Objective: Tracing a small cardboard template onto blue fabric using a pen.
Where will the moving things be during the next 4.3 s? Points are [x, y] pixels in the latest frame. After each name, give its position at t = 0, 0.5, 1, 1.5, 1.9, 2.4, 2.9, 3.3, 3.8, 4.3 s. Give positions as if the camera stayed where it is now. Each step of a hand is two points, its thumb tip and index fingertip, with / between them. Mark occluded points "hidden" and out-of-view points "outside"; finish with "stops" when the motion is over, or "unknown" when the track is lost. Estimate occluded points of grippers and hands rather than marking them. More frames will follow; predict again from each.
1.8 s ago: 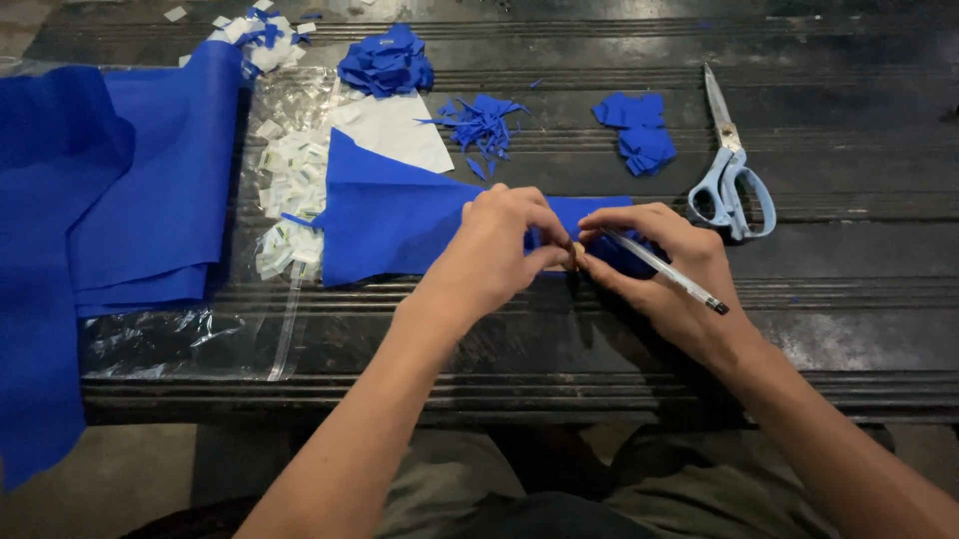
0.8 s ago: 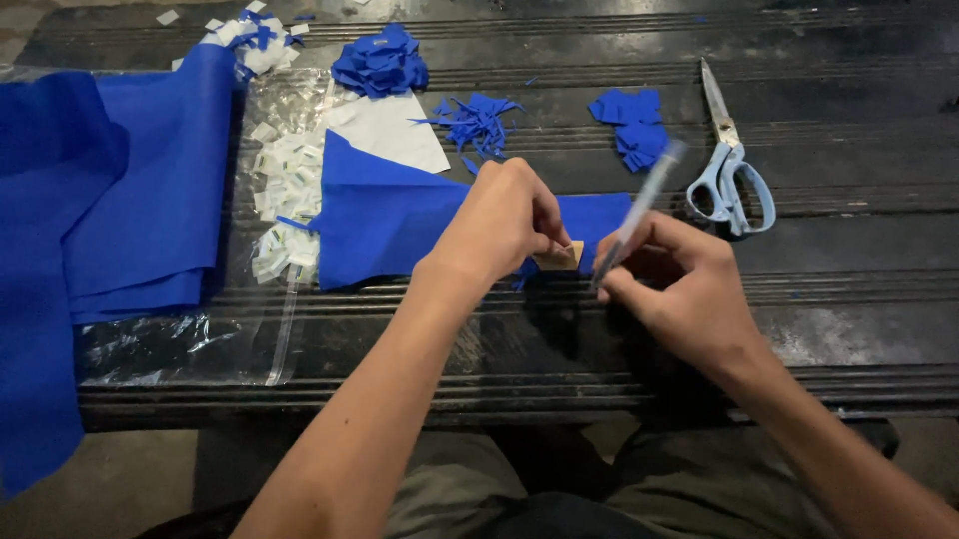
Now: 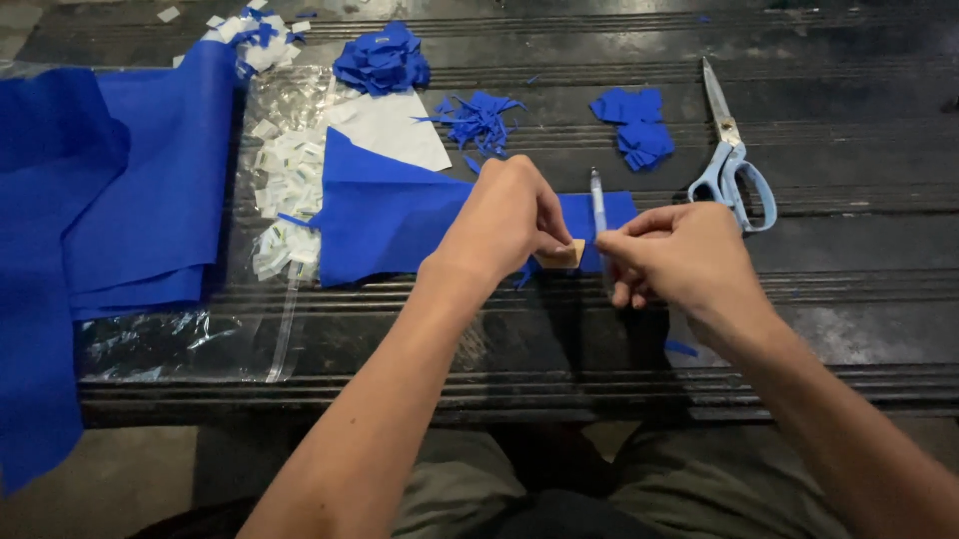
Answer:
clear ballpoint pen with black end: [601, 229] [621, 239] [666, 243] [638, 303] [633, 297] [642, 267] [638, 264] [637, 265] [645, 272] [661, 272]
right hand: [594, 242]/[605, 255] [611, 256]/[634, 271] [603, 250]/[609, 250] [581, 300]/[581, 286] [576, 294]/[580, 275] [580, 278]/[580, 260] [570, 281]/[575, 260] [564, 277]/[570, 260] [565, 279]/[571, 262] [584, 275]/[592, 264]

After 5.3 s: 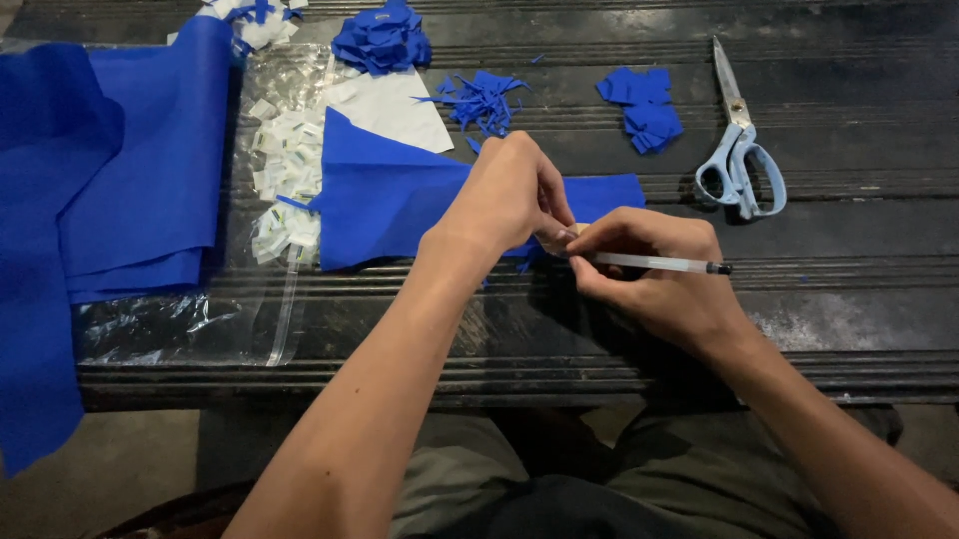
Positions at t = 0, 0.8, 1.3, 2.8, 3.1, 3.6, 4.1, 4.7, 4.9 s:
clear ballpoint pen with black end: [647, 262] [654, 259] [658, 260] [676, 206] [677, 214] [676, 205] stops
right hand: [565, 259]/[572, 247] [574, 265]/[580, 249] [579, 260]/[589, 247] [603, 240]/[602, 226] [597, 252]/[601, 236] [602, 238]/[604, 228] [601, 230]/[605, 220] stops

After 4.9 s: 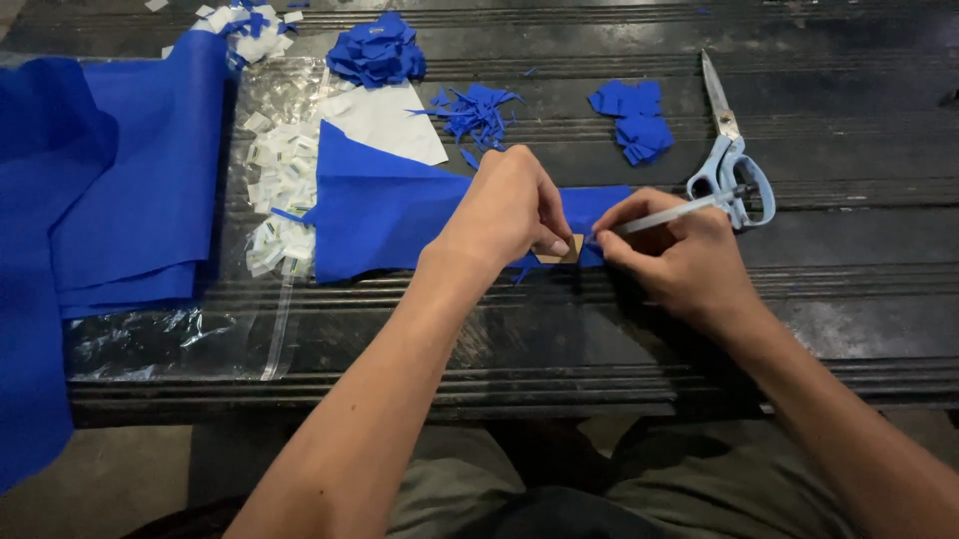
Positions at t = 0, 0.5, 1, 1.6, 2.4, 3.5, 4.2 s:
clear ballpoint pen with black end: [670, 214] [670, 220] [694, 217] [659, 251] [657, 255] [661, 247] [646, 182]
left hand: [566, 251]/[572, 235] [566, 251]/[573, 238] [563, 248]/[569, 236] [563, 236]/[561, 231] [559, 241]/[565, 231] [564, 239]/[568, 246] [561, 257]/[559, 258]
right hand: [592, 241]/[594, 228] [592, 249]/[593, 235] [610, 219]/[609, 210] [600, 239]/[587, 212] [592, 246]/[584, 205] [595, 221]/[585, 194] [570, 207]/[573, 198]

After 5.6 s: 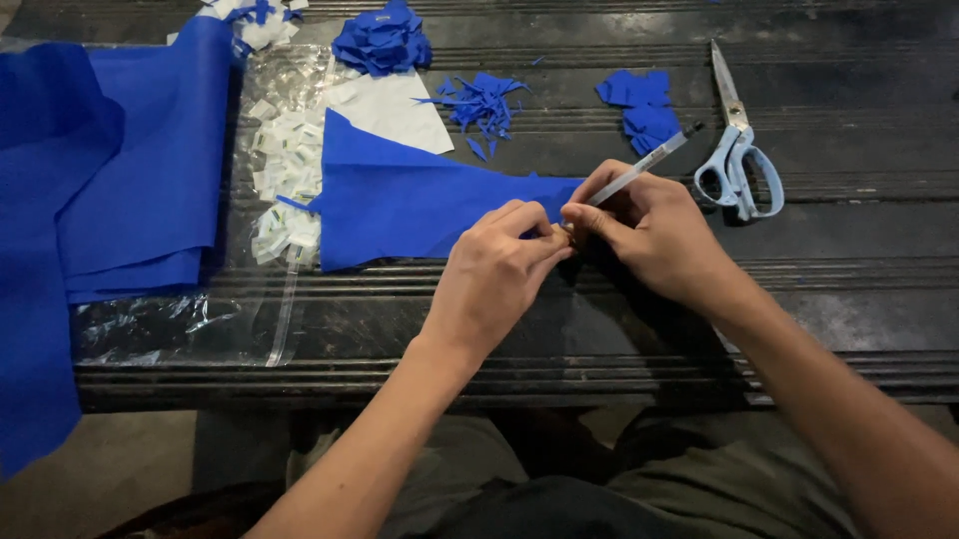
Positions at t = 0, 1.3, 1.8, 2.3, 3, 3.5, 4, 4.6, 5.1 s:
clear ballpoint pen with black end: [632, 174] [602, 147] [609, 153] [622, 153] [620, 154] [621, 156] [633, 159] [636, 161] [643, 159]
right hand: [568, 212]/[568, 211] [553, 204]/[560, 205] [557, 206]/[562, 206] [563, 199]/[566, 201] [563, 212]/[568, 207] [564, 207]/[570, 203] [573, 208]/[578, 205] [573, 206]/[576, 205] [585, 206]/[592, 210]

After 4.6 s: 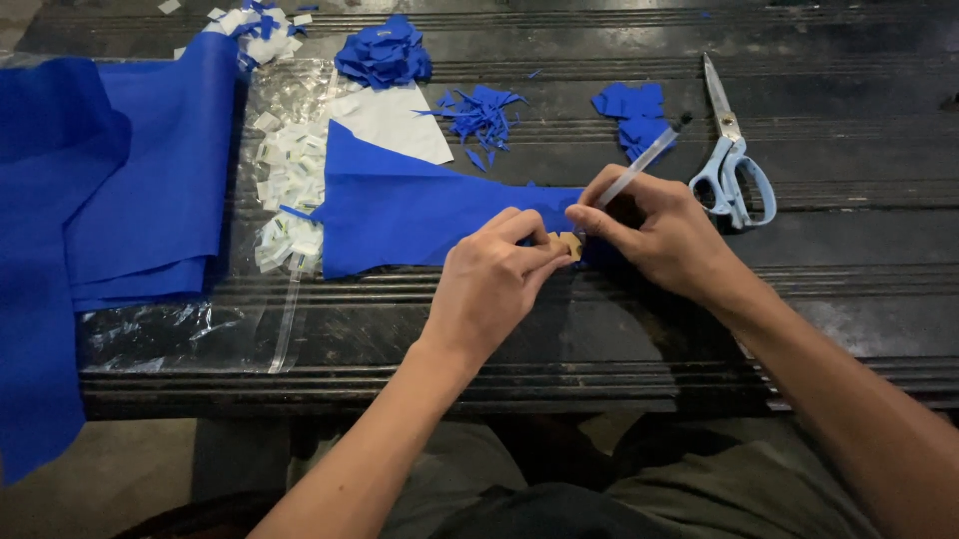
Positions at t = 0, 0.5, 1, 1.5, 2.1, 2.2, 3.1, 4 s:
clear ballpoint pen with black end: [634, 171] [641, 169] [639, 165] [643, 164] [664, 231] [665, 230] [597, 167] [599, 160]
left hand: [566, 255]/[558, 262] [567, 254]/[560, 262] [565, 253]/[559, 258] [564, 255]/[560, 258] [567, 256]/[566, 254] [570, 245]/[566, 246] [553, 248]/[536, 260] [558, 252]/[539, 262]
right hand: [573, 214]/[576, 213] [584, 214]/[591, 219] [580, 209]/[587, 214] [587, 209]/[589, 211] [590, 243]/[581, 215] [590, 244]/[580, 213] [545, 215]/[537, 179] [546, 206]/[563, 216]

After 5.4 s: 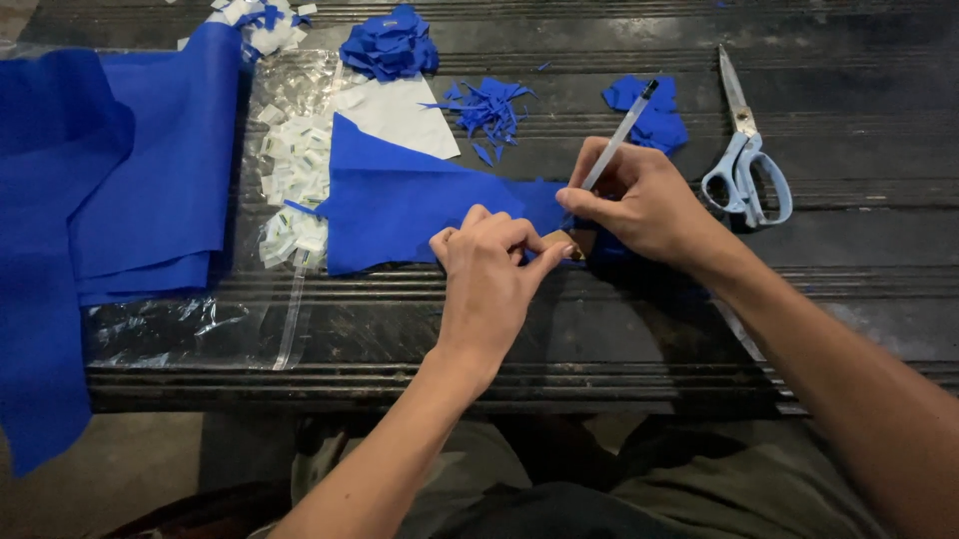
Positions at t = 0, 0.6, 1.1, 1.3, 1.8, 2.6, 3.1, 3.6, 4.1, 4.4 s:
clear ballpoint pen with black end: [611, 150] [612, 151] [662, 213] [658, 228] [644, 231] [609, 285] [598, 300] [585, 303] [601, 297] [601, 307]
left hand: [566, 251]/[544, 259] [565, 249]/[543, 255] [568, 251]/[543, 255] [572, 244]/[545, 251] [555, 235]/[556, 227] [549, 226]/[554, 215] [559, 236]/[545, 214] [554, 237]/[540, 213] [555, 237]/[527, 214] [561, 235]/[525, 207]
right hand: [560, 196]/[569, 198] [555, 198]/[567, 196] [587, 202]/[585, 184] [590, 238]/[584, 208] [583, 240]/[589, 201] [555, 265]/[563, 254] [549, 262]/[571, 273] [544, 258]/[565, 277] [551, 259]/[579, 273] [564, 268]/[584, 280]

